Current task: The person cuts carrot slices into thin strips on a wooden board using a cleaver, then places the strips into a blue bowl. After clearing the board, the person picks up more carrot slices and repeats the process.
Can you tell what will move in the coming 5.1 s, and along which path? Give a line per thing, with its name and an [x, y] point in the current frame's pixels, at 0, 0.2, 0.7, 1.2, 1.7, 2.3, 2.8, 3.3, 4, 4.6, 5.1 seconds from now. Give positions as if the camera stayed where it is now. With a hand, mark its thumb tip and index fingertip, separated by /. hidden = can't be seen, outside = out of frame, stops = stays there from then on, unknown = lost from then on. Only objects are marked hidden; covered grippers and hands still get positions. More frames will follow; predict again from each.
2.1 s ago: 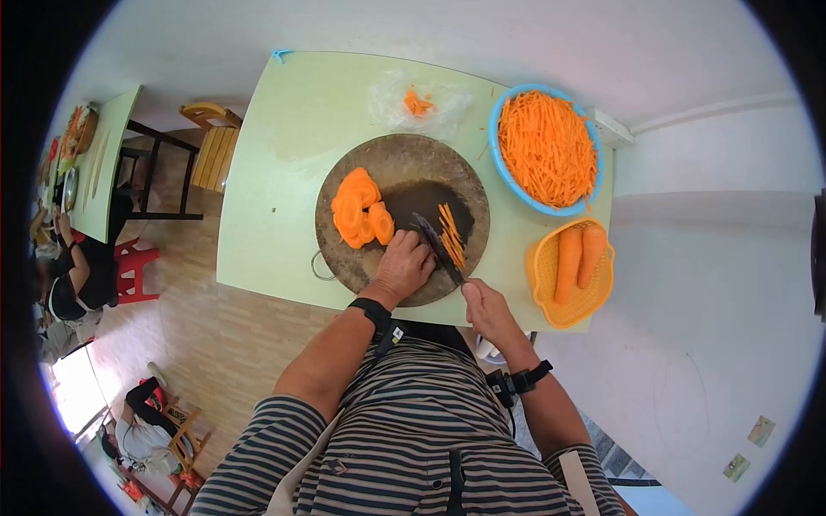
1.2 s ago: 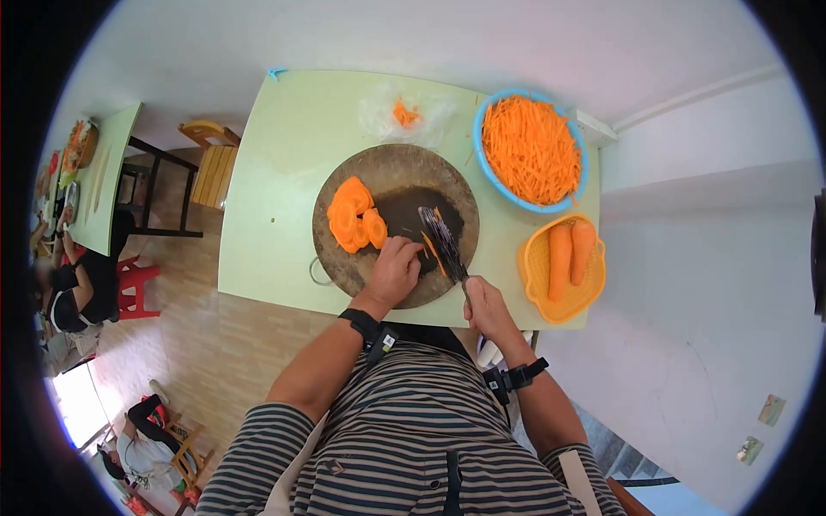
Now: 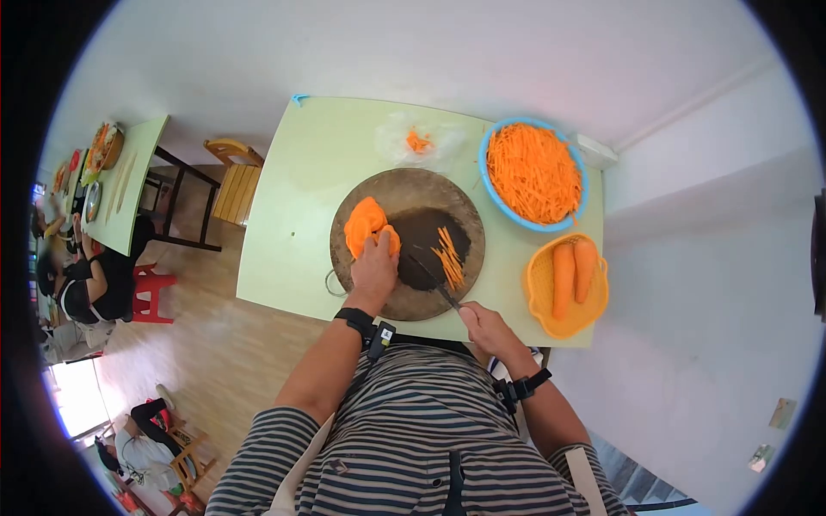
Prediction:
cleaver: [431, 279] [436, 280] [448, 244] [449, 269] [458, 248] [457, 265] [450, 277] [448, 275] [448, 270] [447, 247] [437, 255]
small stack of carrot slices: [374, 241] [374, 241] [373, 250] [408, 273] [431, 259] stops
left hand: [397, 257]/[386, 234] [394, 255]/[384, 243] [378, 253]/[369, 244] [400, 278]/[401, 273] [426, 266]/[426, 259] [436, 274]/[437, 265] stops
right hand: [462, 310]/[460, 308] [465, 308]/[462, 312] [470, 270]/[466, 277] [478, 291]/[474, 306] [482, 278]/[476, 286] [482, 294]/[477, 297] [468, 312]/[473, 303] [465, 310]/[471, 298] [467, 305]/[472, 296] [463, 283]/[466, 275] [458, 288]/[463, 280]

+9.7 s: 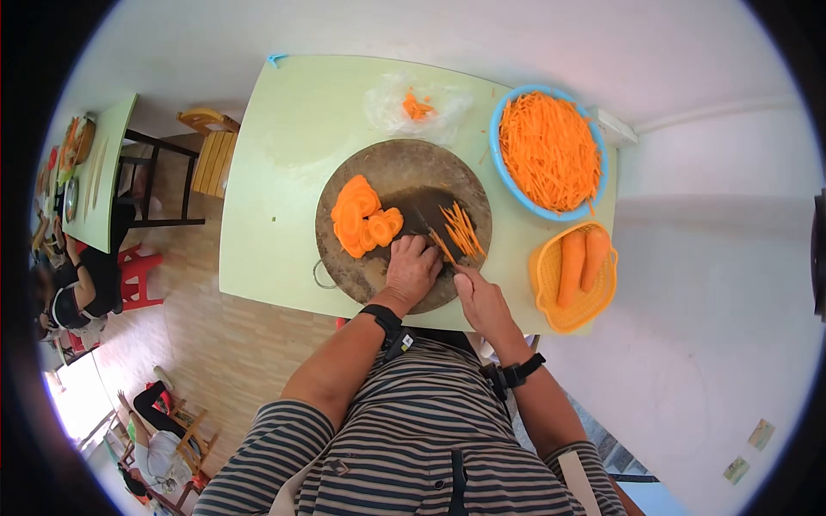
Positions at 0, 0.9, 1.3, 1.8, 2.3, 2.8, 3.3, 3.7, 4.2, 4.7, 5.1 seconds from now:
cleaver: [436, 239] [446, 246] [438, 240] [445, 256] [448, 249] [442, 232] [447, 257] [443, 247] [436, 236] [445, 257] [445, 250]
right hand: [459, 279]/[461, 271] [469, 284]/[467, 278] [461, 279]/[463, 271] [465, 295]/[465, 289] [470, 284]/[466, 278] [462, 272]/[459, 268] [466, 295]/[466, 288] [465, 286]/[463, 281] [457, 278]/[457, 271] [464, 295]/[463, 289] [465, 287]/[462, 281]

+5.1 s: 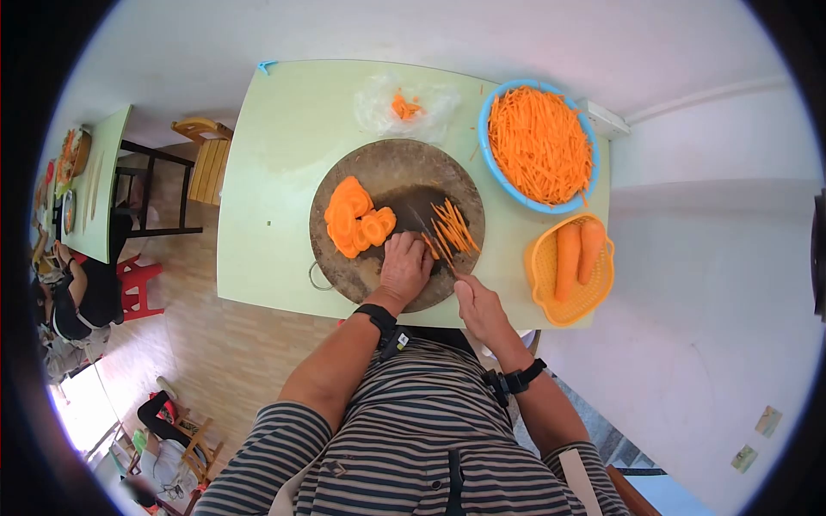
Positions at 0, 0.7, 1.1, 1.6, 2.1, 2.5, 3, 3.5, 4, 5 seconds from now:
cleaver: [438, 246] [438, 245] [433, 241] [436, 252] [431, 234] [441, 234] [437, 251] [438, 244] [430, 230] [432, 250]

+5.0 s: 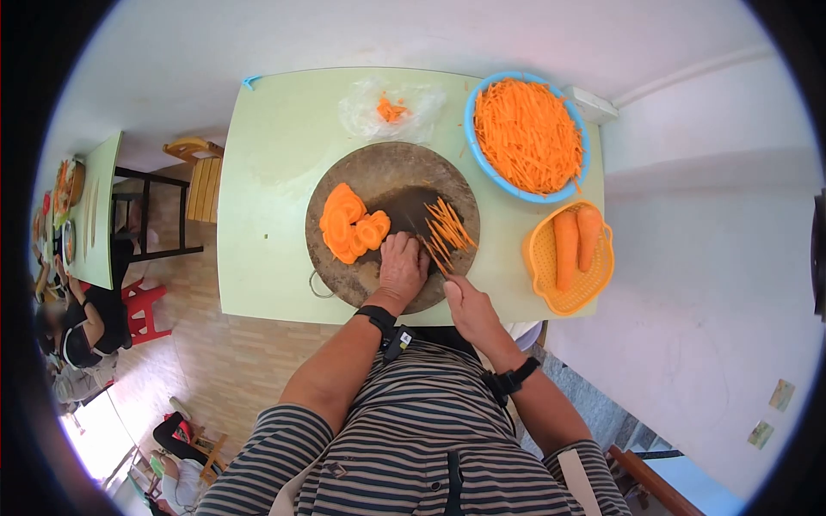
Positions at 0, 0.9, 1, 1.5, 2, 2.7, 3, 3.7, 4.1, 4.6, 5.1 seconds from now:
cleaver: [429, 249] [425, 230] [429, 229] [430, 247] [434, 240] [431, 226] [431, 242] [423, 228] [447, 233] stops
bunch of thin carrot strips: [448, 227] [448, 227] [448, 227] [448, 227] [448, 227] [448, 227] [448, 227] [448, 227] [443, 237] [441, 240] [435, 243]
left hand: [420, 254]/[419, 244] [420, 253]/[419, 244] [420, 252]/[420, 244] [419, 252]/[418, 243] [419, 252]/[418, 243] [418, 251]/[419, 243] [417, 252]/[417, 243] [418, 252]/[418, 241] [417, 250]/[416, 241] [420, 251]/[422, 239] [408, 220]/[437, 232]
right hand: [450, 283]/[449, 278] [444, 270]/[441, 267] [446, 266]/[442, 265] [452, 284]/[448, 283] [454, 276]/[450, 276] [450, 263]/[444, 269] [454, 279]/[446, 284] [442, 267]/[440, 267] [470, 271]/[457, 283] [481, 272]/[463, 285] [489, 268]/[461, 280]

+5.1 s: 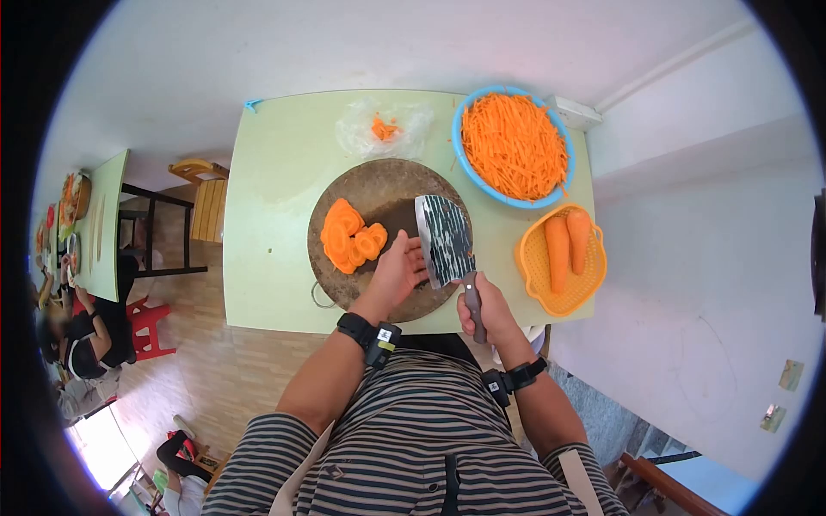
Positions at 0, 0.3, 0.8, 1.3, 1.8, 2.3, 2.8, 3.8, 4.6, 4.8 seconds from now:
cleaver: [445, 241] [443, 248] [459, 242] [451, 247] [452, 262] [480, 240] [451, 256] [479, 251] [448, 256] [437, 266]
bunch of thin carrot strips: [428, 251] [425, 253] [420, 256] [416, 262] [421, 257] [432, 244] [433, 248] [434, 249] [428, 249] hidden
left hand: [402, 230]/[430, 240] [407, 231]/[440, 234] [402, 238]/[418, 243] [405, 234]/[421, 242] [397, 228]/[433, 238] [395, 223]/[418, 232] [413, 231]/[431, 232] [407, 258]/[410, 237] [447, 259]/[413, 228] [445, 261]/[414, 230]
right hand: [481, 271]/[454, 284] [482, 274]/[453, 288] [495, 270]/[464, 282] [491, 272]/[464, 286] [493, 282]/[463, 299] [503, 277]/[487, 284] [470, 289]/[474, 278] [501, 279]/[484, 289] [472, 280]/[462, 297] [461, 290]/[450, 308]

